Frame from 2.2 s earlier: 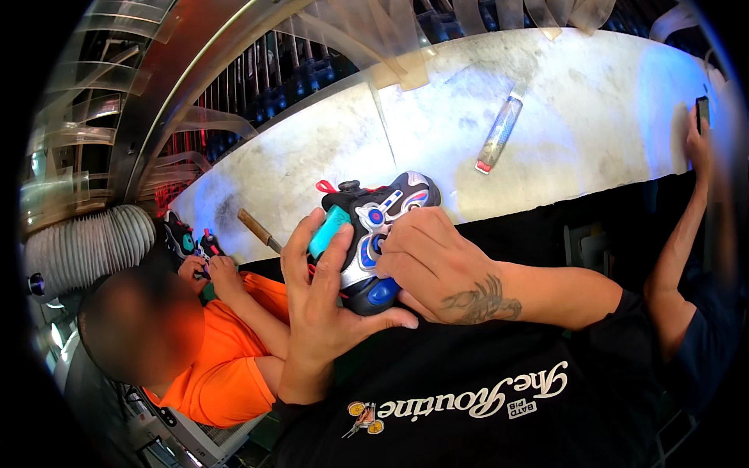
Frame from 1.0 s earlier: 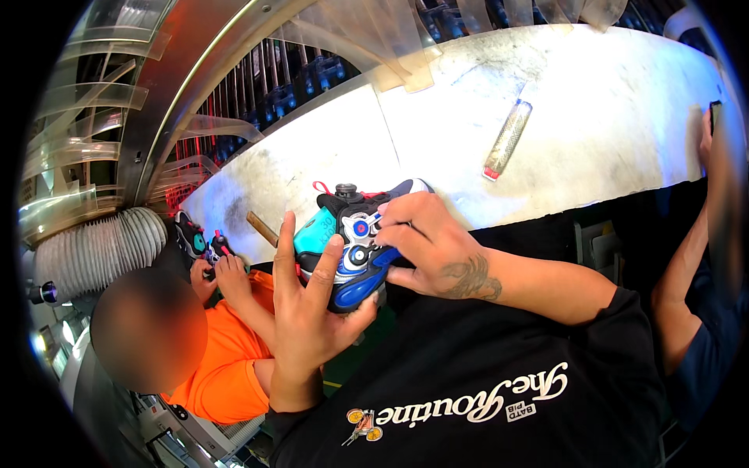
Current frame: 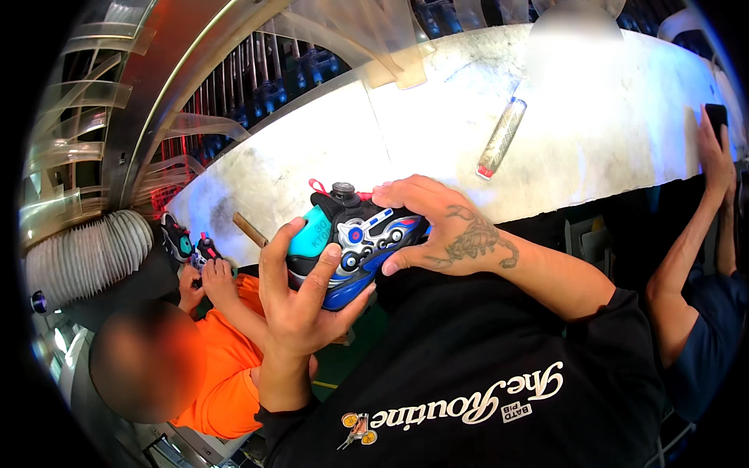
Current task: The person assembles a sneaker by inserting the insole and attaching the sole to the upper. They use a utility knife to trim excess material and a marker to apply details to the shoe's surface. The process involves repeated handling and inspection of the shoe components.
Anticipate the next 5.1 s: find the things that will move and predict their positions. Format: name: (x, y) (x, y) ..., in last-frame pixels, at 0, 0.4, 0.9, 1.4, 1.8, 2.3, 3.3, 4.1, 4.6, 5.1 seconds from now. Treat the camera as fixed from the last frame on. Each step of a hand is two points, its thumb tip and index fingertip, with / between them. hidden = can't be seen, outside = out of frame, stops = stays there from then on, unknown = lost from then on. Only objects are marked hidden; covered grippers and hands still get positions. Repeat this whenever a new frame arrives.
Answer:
black and blue sneaker on teal last: (355, 242) (356, 242) (375, 210) (387, 158) (395, 161) (391, 163) (396, 166) (399, 170) (392, 177) (371, 195)
utility knife with red end: (502, 137) (502, 137) (502, 137) (492, 123) (479, 107) (461, 141) (488, 89) (496, 97) (497, 151) (539, 106)
left hand: (359, 286)/(338, 245) (362, 284)/(350, 246) (403, 259)/(368, 208) (403, 178)/(361, 116) (414, 198)/(380, 128) (410, 197)/(378, 134) (408, 192)/(392, 133) (438, 185)/(395, 137) (433, 193)/(397, 150) (418, 218)/(339, 170)
right hand: (388, 270)/(379, 198) (378, 266)/(383, 196) (410, 232)/(411, 171) (510, 158)/(504, 134) (493, 44)/(482, 77) (469, 93)/(464, 133) (430, 88)/(444, 90) (474, 45)/(486, 85) (513, 95)/(512, 128) (446, 195)/(443, 111)

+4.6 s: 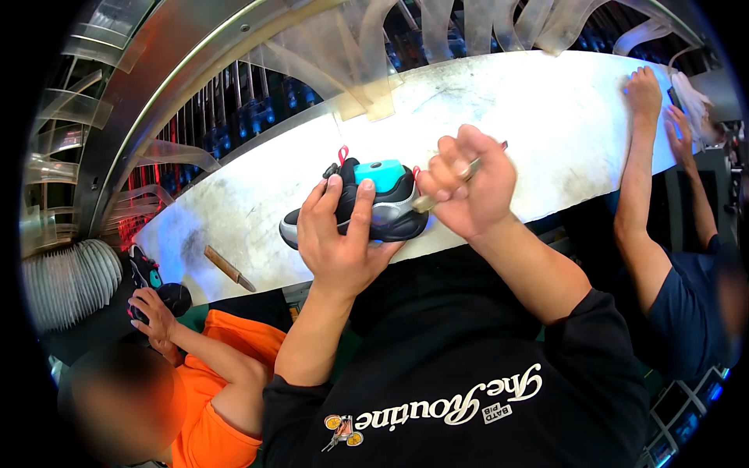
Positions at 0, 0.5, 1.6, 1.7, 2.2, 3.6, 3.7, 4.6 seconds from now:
black and blue sneaker on teal last: (365, 207) (347, 224) (372, 194) (375, 192) (395, 152) hidden hidden hidden
black and blue sneaker on teal last: hidden hidden hidden hidden hidden (357, 207) (347, 215) (385, 222)
utility knife with red end: (462, 177) (498, 131) (498, 131) (498, 131) (498, 131) (498, 131) (498, 131) (488, 136)
left hand: (403, 220)/(370, 181) (391, 245)/(318, 202) (371, 235)/(340, 180) (374, 225)/(344, 184) (301, 194)/(292, 179) (391, 271)/(298, 192) (374, 272)/(295, 199) (396, 289)/(337, 209)
right hand: (476, 124)/(476, 155) (417, 221)/(411, 142) (393, 223)/(402, 150) (390, 220)/(405, 148) (440, 202)/(458, 117) (392, 287)/(374, 227) (376, 281)/(356, 244) (486, 141)/(501, 134)

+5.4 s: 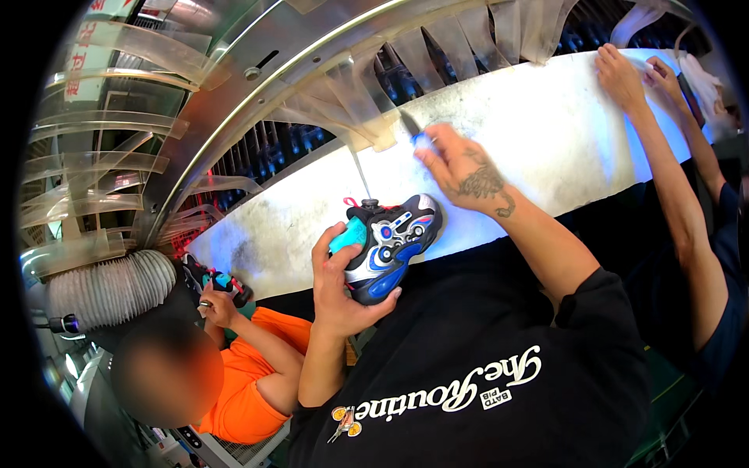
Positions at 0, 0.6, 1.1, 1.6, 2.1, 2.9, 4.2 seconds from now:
utility knife with red end: (424, 143) (485, 175) (428, 200) (423, 204) (437, 214) (431, 172) (453, 200)
left hand: (390, 289)/(357, 246) (390, 284)/(366, 235) (390, 289)/(366, 242) (397, 291)/(370, 247) (403, 294)/(381, 254) (411, 284)/(385, 236) (413, 287)/(390, 243)
right hand: (418, 150)/(423, 130) (492, 176)/(485, 176) (419, 187)/(419, 194) (416, 170)/(419, 190) (428, 186)/(437, 208) (430, 130)/(429, 159) (438, 187)/(452, 207)

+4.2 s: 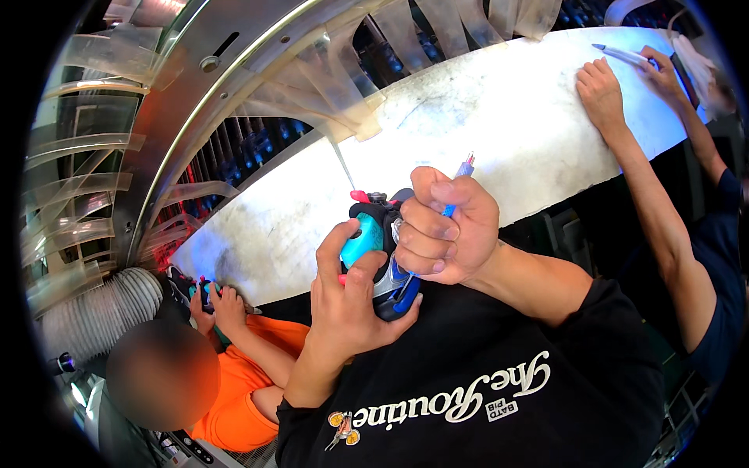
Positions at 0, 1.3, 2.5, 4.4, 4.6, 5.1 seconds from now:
black and blue sneaker on teal last: (384, 255) (384, 249) (349, 243) (328, 171) (338, 178) (334, 185)
utility knife with red end: (452, 201) (434, 161) (487, 154) stops
left hand: (409, 293)/(381, 252) (403, 299)/(370, 250) (347, 270)/(319, 253) (294, 191)/(286, 185) (305, 197)/(294, 189) (316, 226)/(292, 217)
right hand: (432, 186)/(449, 207) (409, 138)/(421, 155) (378, 267)/(357, 203) (545, 267)/(555, 256) (558, 267)/(576, 252) (569, 277)/(597, 255)

